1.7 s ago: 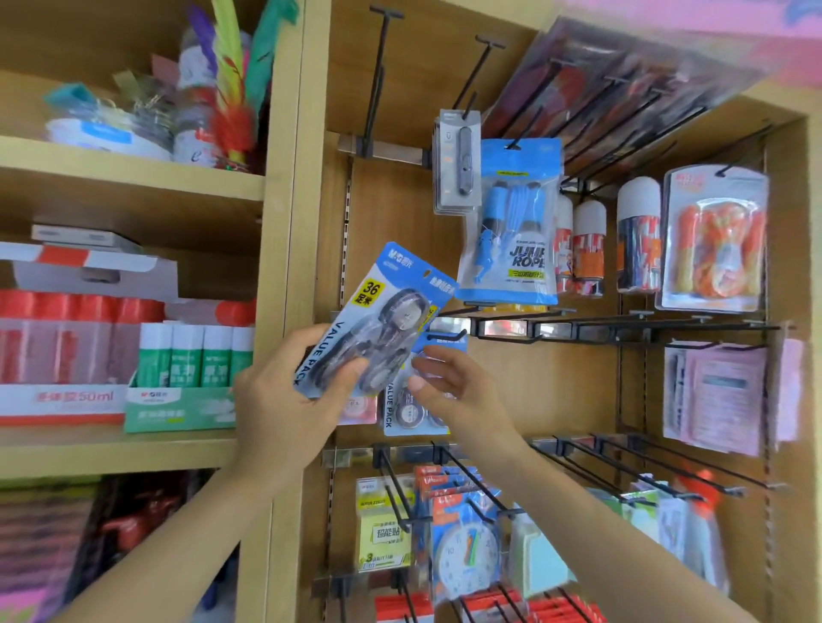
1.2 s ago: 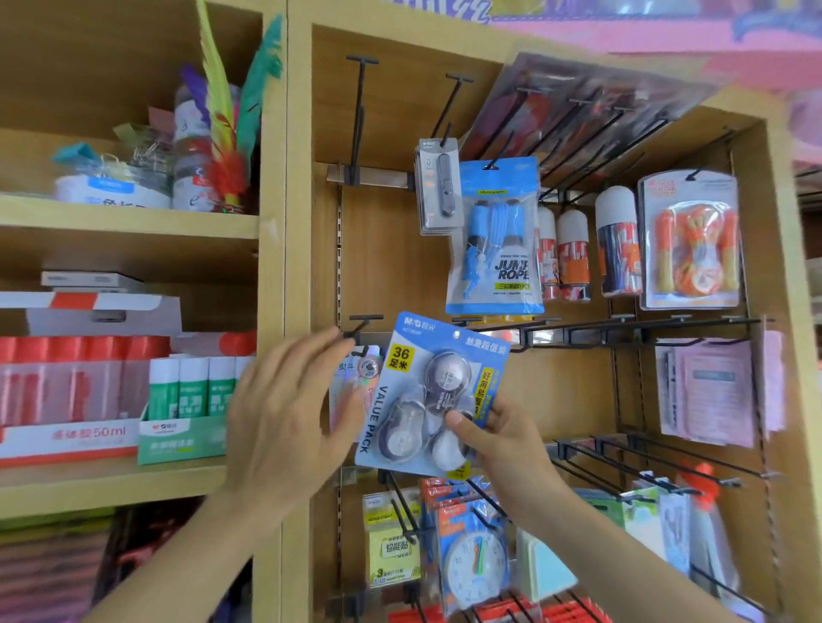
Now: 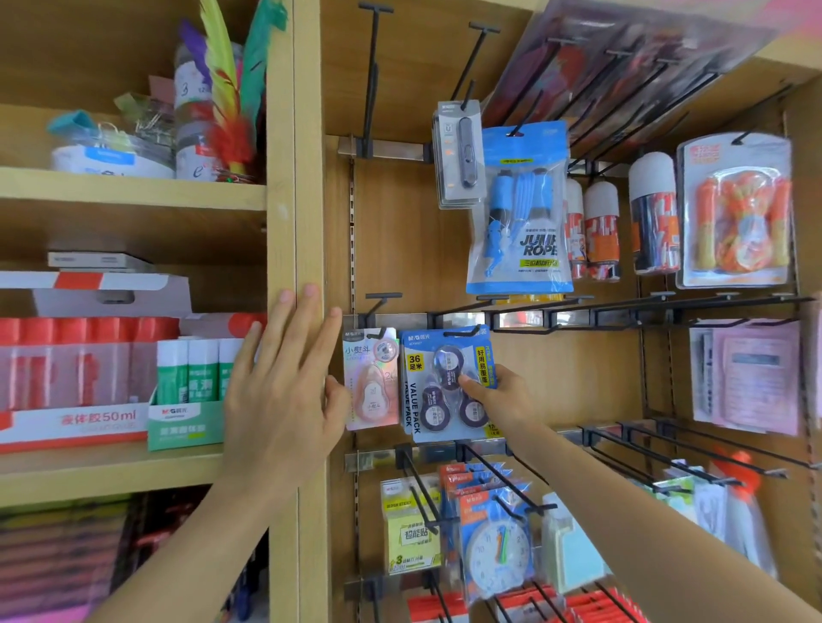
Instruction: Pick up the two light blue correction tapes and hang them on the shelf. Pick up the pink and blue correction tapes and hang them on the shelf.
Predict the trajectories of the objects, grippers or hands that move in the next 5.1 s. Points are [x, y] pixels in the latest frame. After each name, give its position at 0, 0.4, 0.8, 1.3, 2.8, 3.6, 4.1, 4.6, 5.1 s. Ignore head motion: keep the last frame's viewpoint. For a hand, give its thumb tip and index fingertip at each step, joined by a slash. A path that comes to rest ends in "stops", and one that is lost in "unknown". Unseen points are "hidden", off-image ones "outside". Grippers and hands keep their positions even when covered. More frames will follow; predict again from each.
left hand: [328, 373]/[327, 308] [328, 374]/[329, 311] [337, 437]/[342, 366] outside unknown
right hand: [462, 375]/[467, 376] [469, 399]/[492, 377] [456, 475]/[449, 449] outside outside outside outside outside outside

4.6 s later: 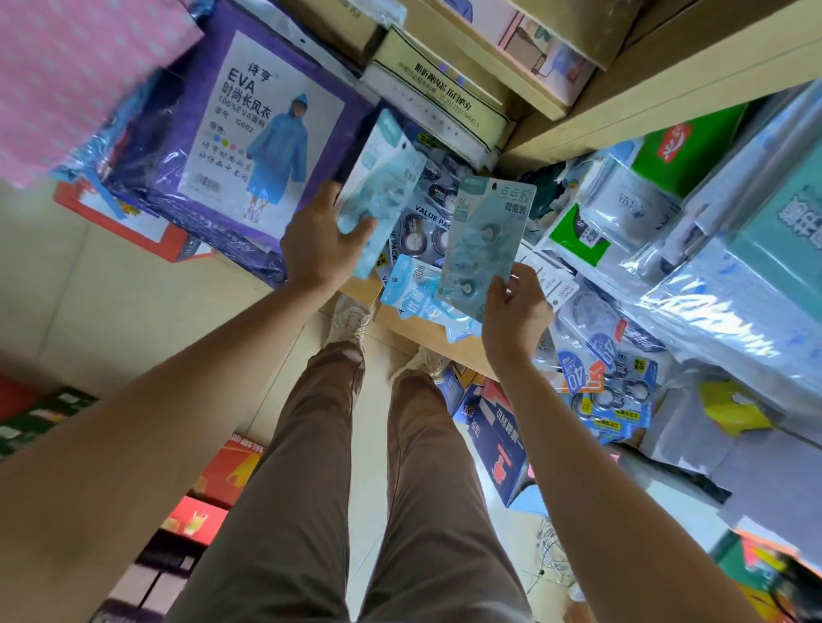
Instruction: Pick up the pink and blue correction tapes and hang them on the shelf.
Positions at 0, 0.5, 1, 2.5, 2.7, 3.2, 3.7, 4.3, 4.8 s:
light teal three-tape pack: [485, 247] [540, 277] hidden hidden hidden hidden hidden hidden hidden
light teal three-tape pack: [379, 193] [365, 257] hidden hidden hidden hidden hidden hidden hidden
left hand: [370, 215]/[339, 200] [361, 300]/[314, 260] unknown
right hand: [504, 283]/[503, 276] [570, 327]/[563, 325] unknown

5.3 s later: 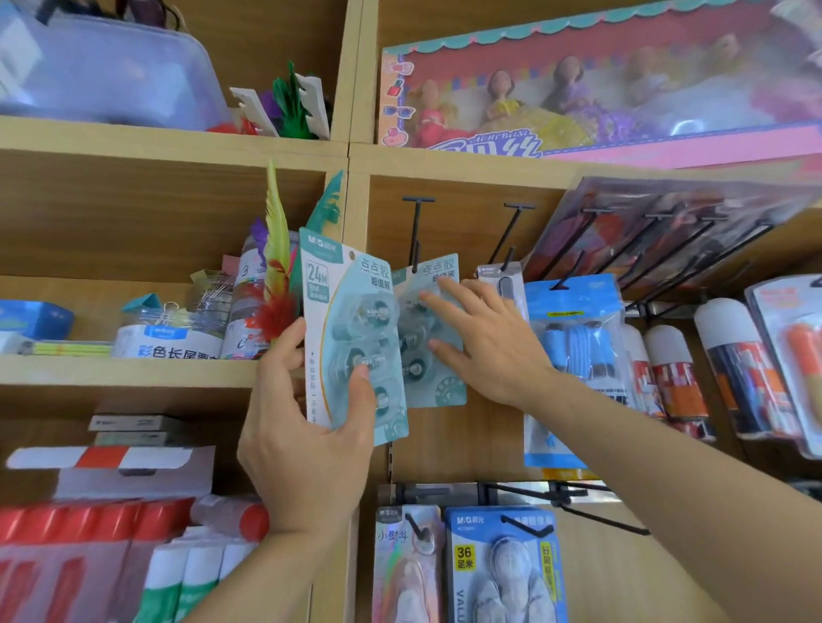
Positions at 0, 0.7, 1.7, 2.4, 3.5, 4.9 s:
light teal three-tape pack: [428, 334] [425, 349] [392, 364] [392, 364] hidden hidden
light teal three-tape pack: [353, 337] [357, 335] [450, 310] [441, 317] [410, 346] hidden
left hand: [361, 367]/[306, 322] [360, 364]/[303, 317] [356, 415]/[351, 342] [356, 414]/[350, 346] [356, 413]/[346, 347] unknown
right hand: [432, 338]/[428, 291] [422, 302]/[411, 299] [465, 291]/[485, 243] [453, 294]/[470, 261] [406, 383]/[401, 321] unknown

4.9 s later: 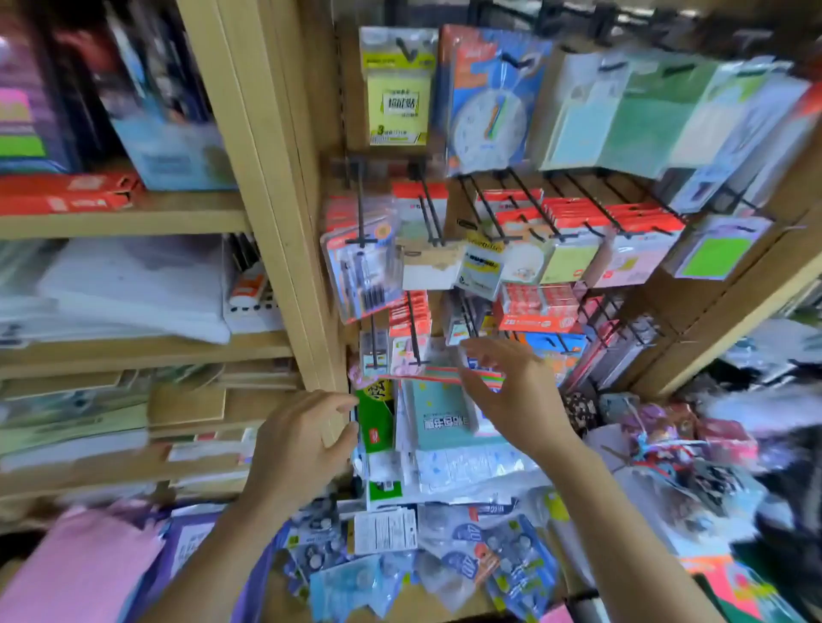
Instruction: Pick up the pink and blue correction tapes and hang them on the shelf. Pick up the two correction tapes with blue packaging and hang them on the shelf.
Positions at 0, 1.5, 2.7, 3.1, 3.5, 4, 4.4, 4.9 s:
light blue 30m correction tape pack: [347, 584] [345, 589] [418, 618] [417, 614] [421, 599] [449, 554] [482, 448] [489, 288]
pink correction tape pack: [385, 529] [385, 529] [385, 534] [374, 544] [369, 568] [380, 538] [395, 446] [361, 302]
left hand: [353, 424]/[355, 410] outside [365, 561]/[373, 531] [363, 566]/[350, 569] [360, 584]/[348, 590] [372, 563]/[349, 563] [391, 476]/[377, 475] [360, 346]/[338, 341]
right hand: [468, 372]/[462, 351] [372, 617]/[386, 578] outside outside [423, 617]/[433, 610] [452, 581]/[460, 574] [486, 478]/[491, 470] [498, 328]/[505, 308]

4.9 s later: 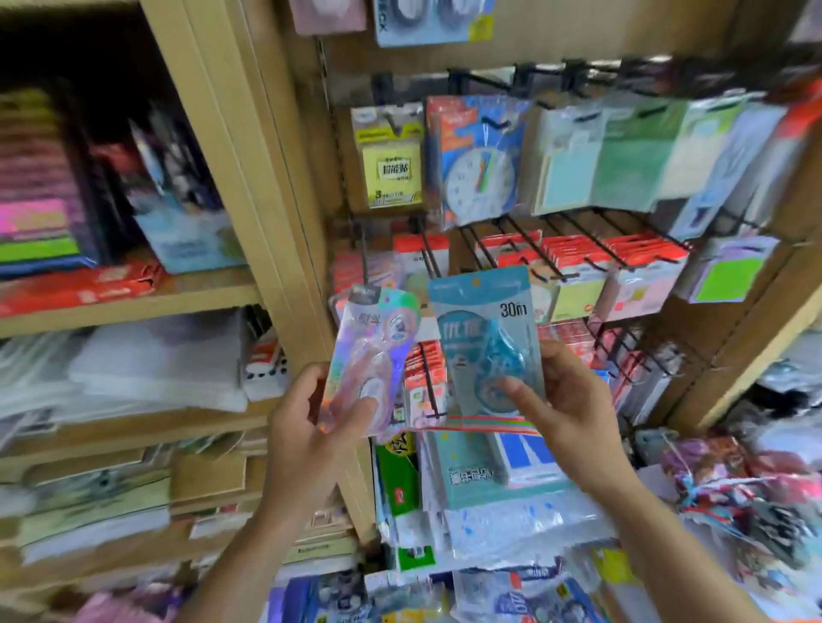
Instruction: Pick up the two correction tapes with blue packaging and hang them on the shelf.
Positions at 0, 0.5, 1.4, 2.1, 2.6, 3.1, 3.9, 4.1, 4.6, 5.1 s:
light blue 30m correction tape pack: [488, 342] outside outside outside outside outside outside outside outside outside
pink correction tape pack: [369, 360] [278, 136] outside outside outside outside outside stops
left hand: [370, 404]/[349, 400] [304, 200]/[268, 175] outside outside outside outside outside [571, 39]/[573, 12] [563, 131]/[549, 120] [554, 136]/[558, 119]
right hand: [507, 375]/[513, 353] [603, 28]/outside outside outside outside outside outside outside outside outside

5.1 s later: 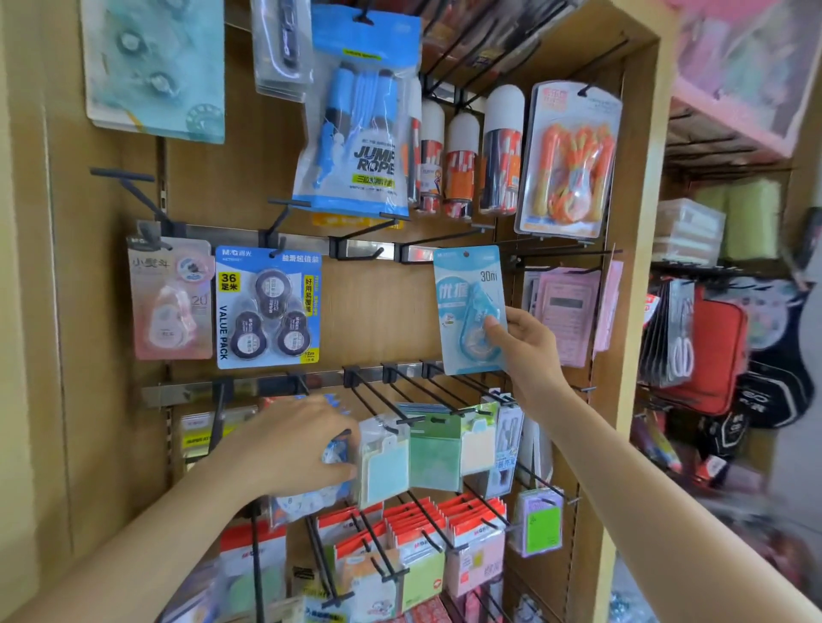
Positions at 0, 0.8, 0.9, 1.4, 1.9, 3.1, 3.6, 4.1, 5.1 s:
light blue 30m correction tape pack: [470, 310] [423, 304] [413, 306] [409, 318] hidden hidden hidden hidden hidden
left hand: [358, 465]/[364, 444] [350, 465]/[342, 452] [351, 466]/[345, 451] [356, 517]/[362, 489] outside outside outside outside outside
right hand: [486, 317]/[487, 314] [432, 306]/[446, 298] [433, 324]/[451, 305] [441, 486]/[436, 452] outside outside outside outside outside

